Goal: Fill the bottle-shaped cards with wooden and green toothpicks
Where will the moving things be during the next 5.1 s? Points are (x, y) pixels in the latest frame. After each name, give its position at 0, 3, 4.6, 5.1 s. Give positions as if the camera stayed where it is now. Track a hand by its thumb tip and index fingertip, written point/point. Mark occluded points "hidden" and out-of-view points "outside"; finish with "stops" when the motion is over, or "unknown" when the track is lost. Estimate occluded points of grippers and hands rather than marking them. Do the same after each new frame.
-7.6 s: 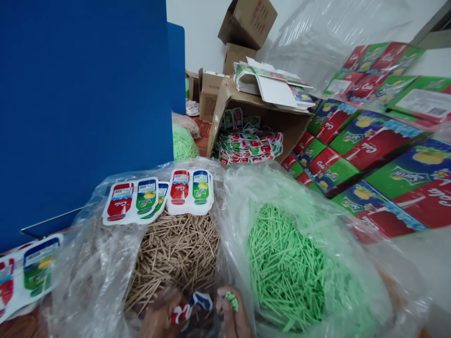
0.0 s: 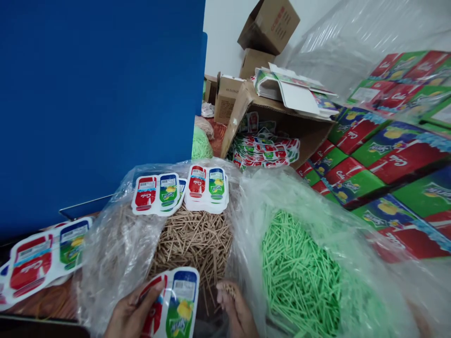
cola and Sprite bottle-shaped card: (171, 304) hidden (290, 288) (305, 279)
right hand: (229, 292)/(215, 287) (263, 266)/(264, 263) (314, 275)/(300, 268) unknown

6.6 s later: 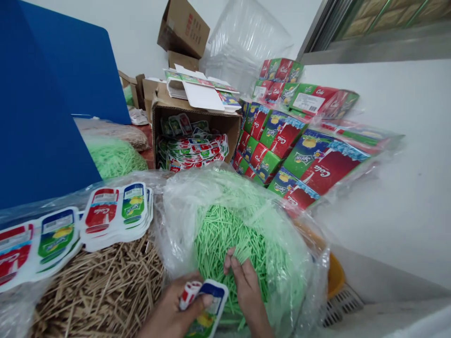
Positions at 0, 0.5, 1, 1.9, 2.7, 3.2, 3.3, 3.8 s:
cola and Sprite bottle-shaped card: (203, 306) outside outside outside outside outside outside outside
bunch of green toothpicks: (241, 253) (227, 290) (178, 334) (175, 326) (178, 303) (154, 328) (148, 337) hidden
right hand: (234, 259)/(226, 255) (216, 289)/(203, 297) (164, 336)/outside (157, 334)/outside (166, 308)/(165, 301) outside/(134, 337) outside outside

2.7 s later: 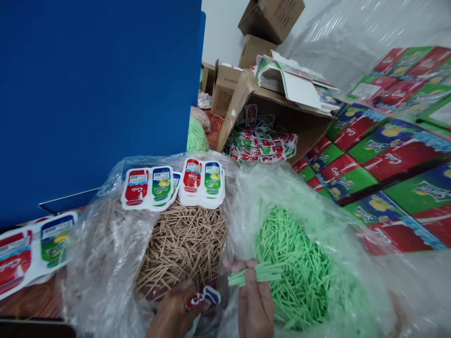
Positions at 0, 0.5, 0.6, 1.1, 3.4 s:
cola and Sprite bottle-shaped card: (203, 300) (195, 298) (196, 300) (192, 306) (187, 245)
bunch of green toothpicks: (255, 274) (223, 281) (220, 285) hidden hidden
left hand: (201, 298)/(198, 309) (199, 303)/(197, 310) (201, 307)/(201, 306) (202, 318)/(205, 302) (172, 252)/(180, 241)
right hand: (247, 273)/(238, 266) (213, 285)/(204, 279) (213, 291)/(201, 285) (216, 317)/(207, 292) (200, 244)/(195, 241)

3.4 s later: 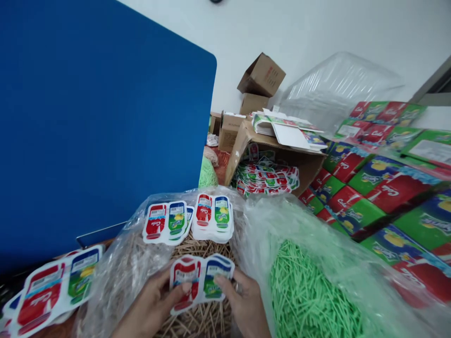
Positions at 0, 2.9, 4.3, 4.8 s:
cola and Sprite bottle-shaped card: (202, 281) (214, 213) hidden hidden
left hand: (191, 283)/(197, 274) outside unknown
right hand: (216, 277)/(210, 274) outside (164, 288)/(152, 269) (141, 278)/(132, 270)

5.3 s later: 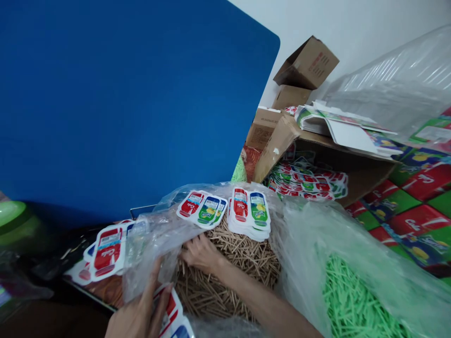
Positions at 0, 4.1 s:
right hand: (181, 252)/(177, 248) (267, 306)/(255, 320)

